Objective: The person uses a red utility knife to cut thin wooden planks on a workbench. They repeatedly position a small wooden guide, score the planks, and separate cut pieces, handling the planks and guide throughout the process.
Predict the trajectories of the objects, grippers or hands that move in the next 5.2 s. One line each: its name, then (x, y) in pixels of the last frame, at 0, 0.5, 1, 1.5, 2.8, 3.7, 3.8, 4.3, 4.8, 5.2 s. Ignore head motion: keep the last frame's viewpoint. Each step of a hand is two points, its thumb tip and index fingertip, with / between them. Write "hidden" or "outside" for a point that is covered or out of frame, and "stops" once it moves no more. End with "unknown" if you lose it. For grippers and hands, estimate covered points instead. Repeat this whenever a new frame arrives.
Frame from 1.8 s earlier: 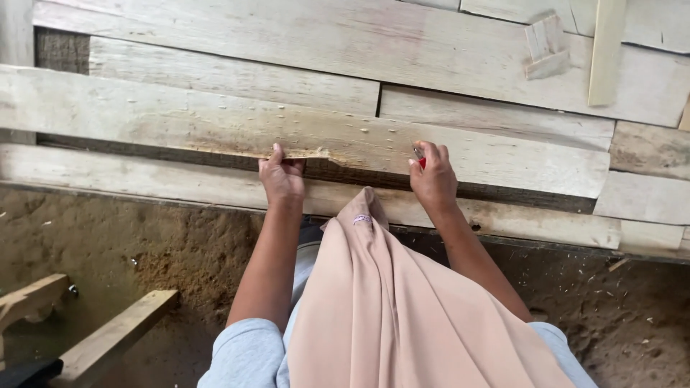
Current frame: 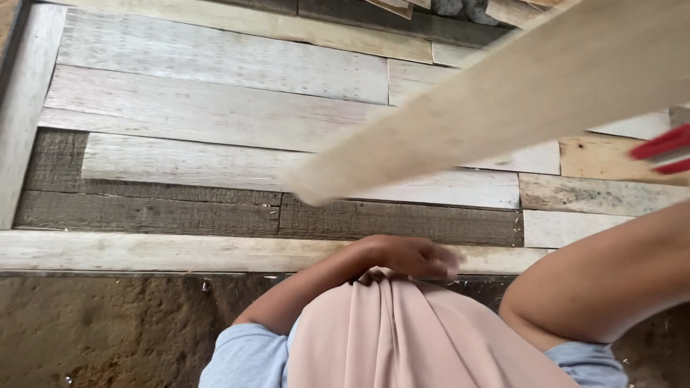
long thin wooden plank with brown notched edge: hidden (370, 155) (313, 182) (271, 207) (322, 203) (354, 194) (335, 198) (351, 196) (346, 201) (392, 192)
red utility knife: hidden (409, 215) (405, 234) (395, 256) (462, 227) (512, 197) (510, 175) (513, 145) (508, 220) (509, 260)
narrow yellowish wooden guide strip: (500, 124) (500, 124) (500, 124) (500, 124) (500, 124) (500, 124) (500, 124) (511, 117) (493, 174) (490, 198)
left hand: (457, 274)/(461, 265) (301, 177)/(306, 172) (286, 196)/(279, 205) (246, 215)/(238, 221) (382, 220)/(383, 205) (412, 218)/(410, 194) (412, 215)/(411, 195) (423, 194)/(430, 196) (416, 201)/(418, 193) (471, 213)/(477, 195)

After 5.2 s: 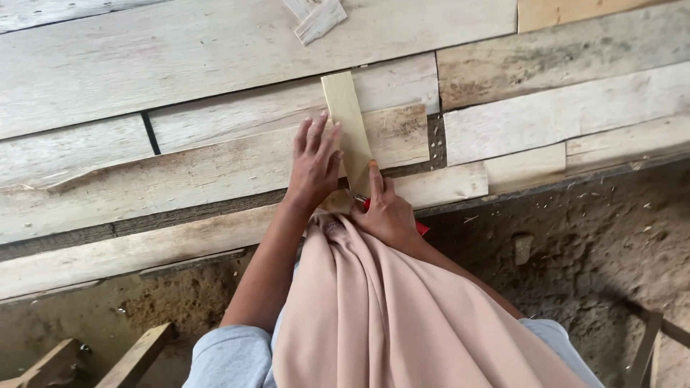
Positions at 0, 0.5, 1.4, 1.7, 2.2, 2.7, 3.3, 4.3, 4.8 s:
red utility knife: (386, 213) (390, 216) (387, 215) (386, 207) (375, 199) (418, 186) (464, 157) (378, 164) (379, 185)
left hand: (337, 154)/(340, 127) (356, 168)/(348, 130) (356, 166)/(349, 130) (355, 169)/(348, 131) (358, 175)/(348, 132) (352, 174)/(347, 131) (353, 177)/(350, 132) (356, 178)/(356, 130) (353, 175)/(355, 130)
right hand: (352, 206)/(374, 161) (341, 208)/(371, 166) (343, 208)/(372, 166) (347, 202)/(371, 159) (372, 209)/(374, 176) (411, 166)/(410, 156) (467, 127)/(467, 124) (364, 141)/(371, 135) (366, 159)/(371, 152)

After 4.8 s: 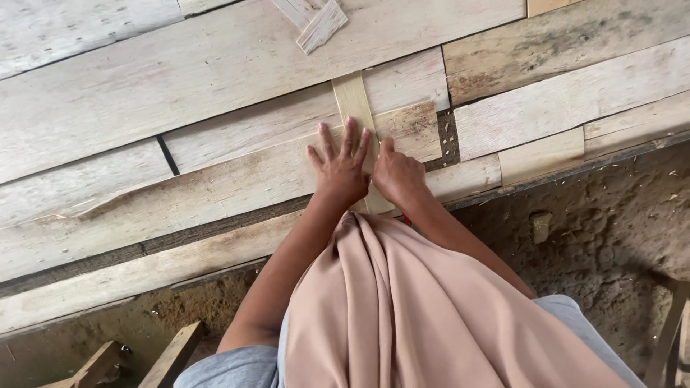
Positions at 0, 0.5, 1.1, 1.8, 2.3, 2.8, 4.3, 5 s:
red utility knife: (395, 185) (393, 192) (398, 201) (393, 175) (398, 190) (394, 193) (399, 188) (394, 196)
right hand: (380, 161)/(384, 153) (391, 189)/(394, 179) (395, 197)/(399, 191) (374, 143)/(383, 138) (380, 163)/(386, 156) (391, 194)/(397, 183) (379, 157)/(384, 150) (392, 198)/(397, 183)

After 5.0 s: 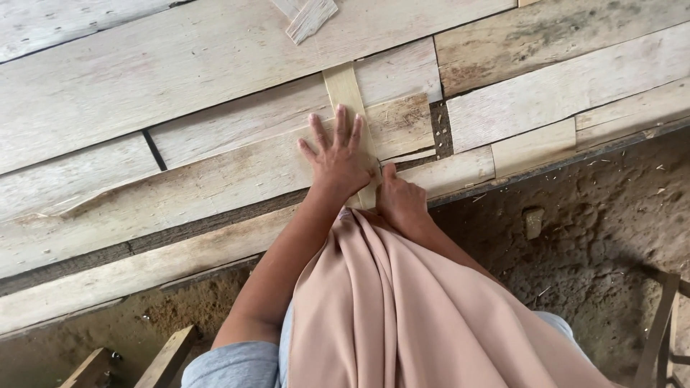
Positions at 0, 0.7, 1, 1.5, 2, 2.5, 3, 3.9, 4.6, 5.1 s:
red utility knife: (386, 185) (393, 190) (389, 186) (447, 147) (466, 150) stops
square brown-stained wood offcut: hidden hidden hidden (400, 124) (398, 123) (394, 124) (441, 95) (441, 95) (432, 41) (383, 2)
thin wood sliver: hidden hidden hidden (402, 164) (402, 164) (402, 164) (397, 161) hidden (486, 17) (431, 2)
left hand: (369, 172)/(358, 116) (365, 173)/(359, 114) (366, 172)/(359, 114) (366, 175)/(358, 116) (368, 175)/(359, 119) (365, 174)/(358, 120) (367, 175)/(359, 119) (369, 175)/(359, 118) (369, 179)/(356, 120) (313, 162)/(314, 130)
right hand: (385, 189)/(389, 174) (386, 189)/(392, 181) (385, 190)/(392, 181) (436, 147)/(438, 141) (419, 128)/(432, 115) (408, 125)/(415, 120) (406, 163)/(409, 156) (391, 158)/(393, 156) (448, 40)/(457, 25) (352, 170)/(372, 128)

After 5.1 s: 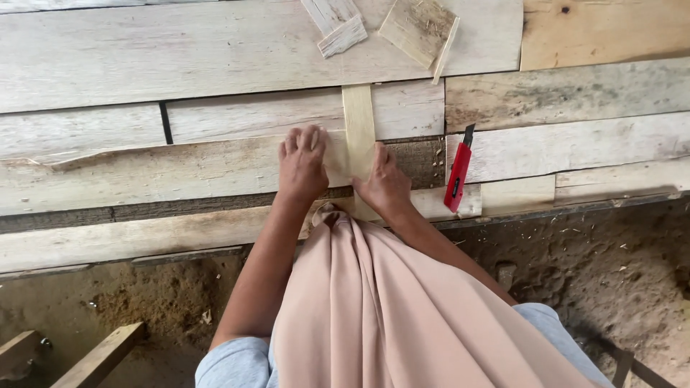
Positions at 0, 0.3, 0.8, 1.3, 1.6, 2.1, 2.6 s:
long thin wooden plank with brown notched edge: (160, 175) (159, 175) (159, 179) (190, 185) (205, 184) (206, 183) (216, 182)
red utility knife: (459, 169) (459, 169) (459, 169) (470, 162) (442, 142) (444, 117) (477, 125)
narrow yellowish wooden guide strip: (361, 149) (389, 143) (426, 91) (434, 80) stops
left hand: (317, 168)/(324, 138) (311, 161)/(308, 137) (306, 150)/(320, 138) (354, 148)/(362, 140) (367, 148)/(374, 138) (371, 159)/(372, 142) (386, 152)/(388, 139)
right hand: (352, 181)/(377, 146) (386, 179)/(409, 144) (424, 134)/(467, 94) (453, 167)/(472, 155) (427, 142)/(444, 137) (430, 124)/(444, 116) (460, 125)/(465, 121)

